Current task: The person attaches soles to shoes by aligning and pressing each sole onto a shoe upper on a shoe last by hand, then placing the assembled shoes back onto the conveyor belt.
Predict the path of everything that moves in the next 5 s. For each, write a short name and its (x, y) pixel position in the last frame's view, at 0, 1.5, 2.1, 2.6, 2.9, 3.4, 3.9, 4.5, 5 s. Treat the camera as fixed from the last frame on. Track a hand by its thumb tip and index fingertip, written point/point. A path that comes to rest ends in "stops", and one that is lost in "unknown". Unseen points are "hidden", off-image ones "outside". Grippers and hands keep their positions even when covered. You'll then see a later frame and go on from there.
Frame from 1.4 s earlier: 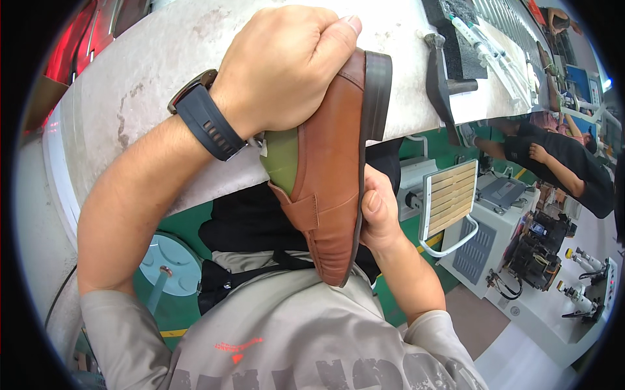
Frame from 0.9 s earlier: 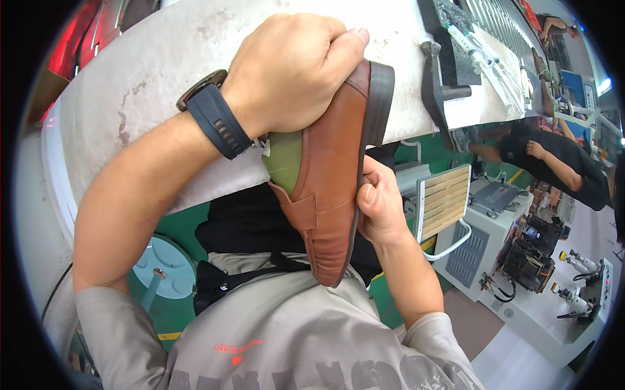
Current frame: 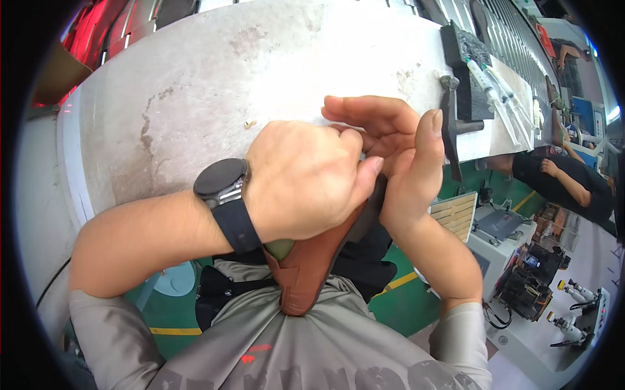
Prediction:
brown leather loafer with dark sole on green last: (317, 249) (482, 278) (480, 68) (501, 82) (367, 106) (345, 107) (365, 103) (365, 106) (355, 180)
left hand: (364, 166)/(337, 166) (398, 296)/(421, 273) (434, 169)/outside (482, 144)/(526, 18) (355, 212)/(397, 167) (347, 187)/(305, 54) (351, 189)/(316, 59) (354, 163)/(326, 78) (388, 175)/(358, 58)

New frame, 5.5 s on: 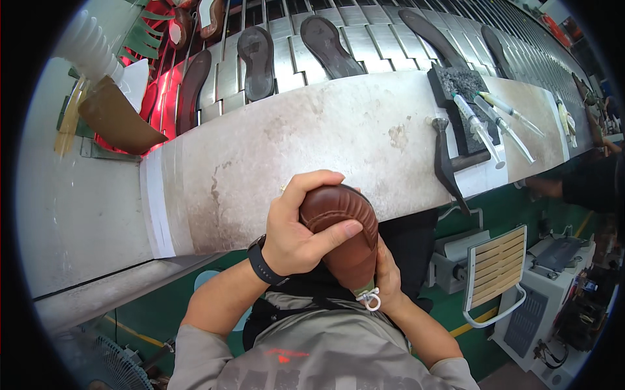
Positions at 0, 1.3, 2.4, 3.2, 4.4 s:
brown leather loafer with dark sole on green last: (347, 239) (354, 273) (301, 27) (320, 25) (320, 25)
dark brown rubber sole: (495, 51) (495, 51) (495, 51) (505, 61) (517, 14)
left hand: (355, 226)/(335, 172) (331, 179)/(336, 192) (322, 142)/(315, 128) (314, 177)/(307, 140) (322, 161)/(315, 130)
right hand: (347, 268)/(377, 233) (392, 314)/(359, 269) (314, 35)/(333, 25) (496, 68)/(513, 73) (507, 3)/(508, 8)

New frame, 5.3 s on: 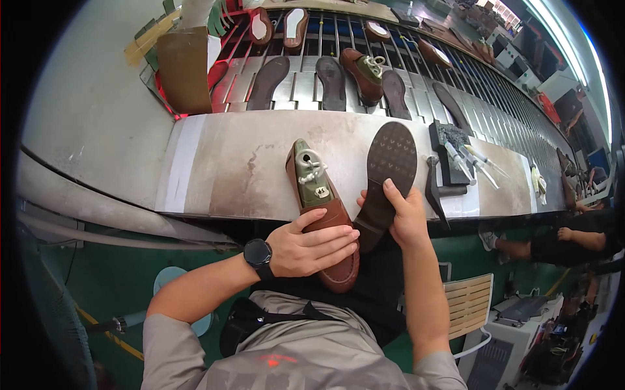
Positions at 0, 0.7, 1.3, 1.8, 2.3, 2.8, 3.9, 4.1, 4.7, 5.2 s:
brown leather loafer upper on green last: (322, 210) (312, 117) (340, 106) (340, 114) (348, 123) (349, 124) (349, 134) (348, 132) (351, 135) (361, 127)
dark brown rubber sole: (385, 183) (392, 182) (361, 178) (346, 154) (354, 162) (351, 171) (364, 125) (358, 124) (357, 129) (371, 128)
left hand: (330, 249)/(352, 242) (317, 138)/(326, 103) (357, 96)/(371, 88) (347, 203)/(381, 112) (353, 210)/(387, 122) (348, 154)/(384, 126) (359, 182)/(375, 97) (362, 177)/(377, 96) (371, 167)/(382, 94) (383, 141)/(382, 112)
right hand: (387, 178)/(373, 179) (400, 173)/(374, 175) (361, 220)/(341, 198) (349, 214)/(333, 204) (353, 217)/(337, 210) (346, 217)/(331, 208) (382, 169)/(369, 156) (379, 168)/(370, 154) (380, 171)/(370, 160) (380, 179)/(373, 165)

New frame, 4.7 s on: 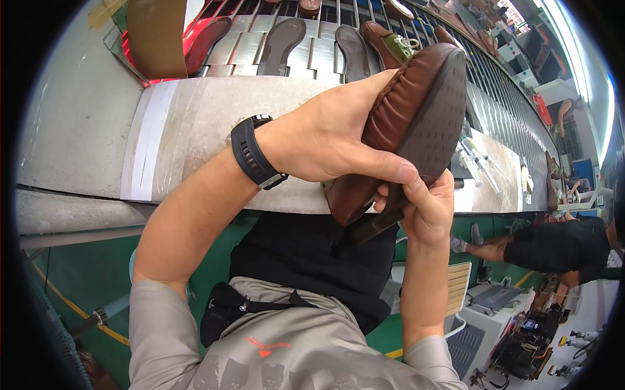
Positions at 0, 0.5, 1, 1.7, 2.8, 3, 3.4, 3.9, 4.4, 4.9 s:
brown leather loafer upper on green last: (386, 132) (403, 127) (406, 147) (267, 189) (330, 160) (332, 159) (331, 159) (309, 164) (302, 167) (305, 168)
dark brown rubber sole: (422, 144) (437, 150) (431, 180) (253, 231) (311, 194) (311, 193) (314, 191) (300, 195) (290, 200) (292, 201)
left hand: (412, 180)/(426, 86) (438, 159)/(425, 110) (447, 165)/(438, 151) (112, 194)/(171, 178) (287, 191)/(278, 191) (289, 190)/(278, 191) (289, 190)/(280, 192) (258, 212)/(258, 167) (248, 215)/(264, 175) (271, 215)/(268, 177)
right hand: (410, 178)/(395, 159) (409, 188)/(397, 165) (388, 227)/(376, 198) (294, 242)/(306, 234) (337, 190)/(350, 185) (337, 190)/(351, 185) (342, 188)/(356, 183) (334, 185)/(367, 171) (329, 193)/(371, 172) (320, 201)/(366, 173)

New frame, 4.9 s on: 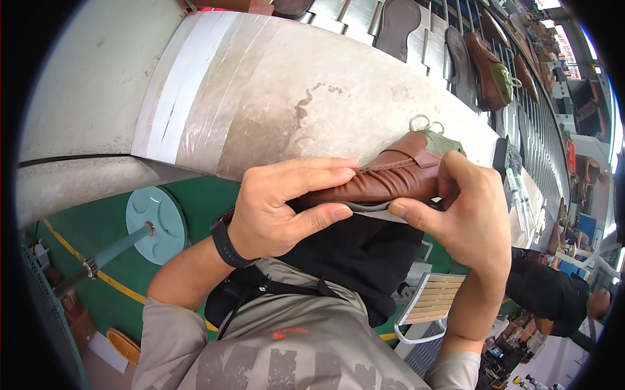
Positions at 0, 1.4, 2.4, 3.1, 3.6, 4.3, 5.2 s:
brown leather loafer upper on green last: (395, 174) (381, 169) (543, 238) (532, 226) (518, 240) (405, 216) (428, 187)
dark brown rubber sole: (371, 207) (402, 199) (519, 243) (526, 256) (507, 285) (385, 279) (411, 230)
left hand: (343, 216)/(352, 172) (451, 189)/(461, 147) (476, 317)/(583, 196) (492, 302)/(583, 206) (495, 317)/(564, 243) (382, 304)/(389, 260) (400, 242)/(416, 203)
right hand: (397, 212)/(453, 199) (451, 228)/(465, 212) (465, 255)/(547, 202) (469, 258)/(542, 199) (458, 280)/(524, 216) (358, 295)/(420, 227) (408, 237)/(438, 228)

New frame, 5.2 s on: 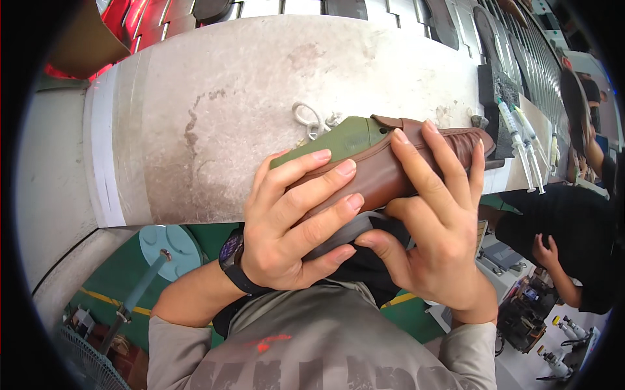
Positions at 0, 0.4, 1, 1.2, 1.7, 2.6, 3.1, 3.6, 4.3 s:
brown leather loafer upper on green last: (376, 166) (373, 172) (380, 166) (387, 163) (407, 160) (395, 161) (336, 159) (376, 178) (386, 191)
dark brown rubber sole: (361, 229) (385, 212) (389, 206) (401, 200) (420, 195) (421, 193) (380, 164) (417, 180) (427, 195)
left hand: (350, 246)/(357, 196) (336, 232)/(335, 179) (373, 206)/(390, 114) (377, 194)/(390, 114) (373, 196)/(386, 117) (377, 185)/(386, 119) (359, 13)/(352, 48) (404, 49)/(383, 80) (403, 63)/(385, 84)
right hand: (360, 238)/(404, 216) (414, 213)/(442, 176) (417, 200)/(432, 194) (413, 200)/(429, 192) (456, 182)/(447, 125) (393, 202)/(422, 126) (403, 137)/(391, 149) (410, 85)/(400, 102) (428, 31)/(401, 81)

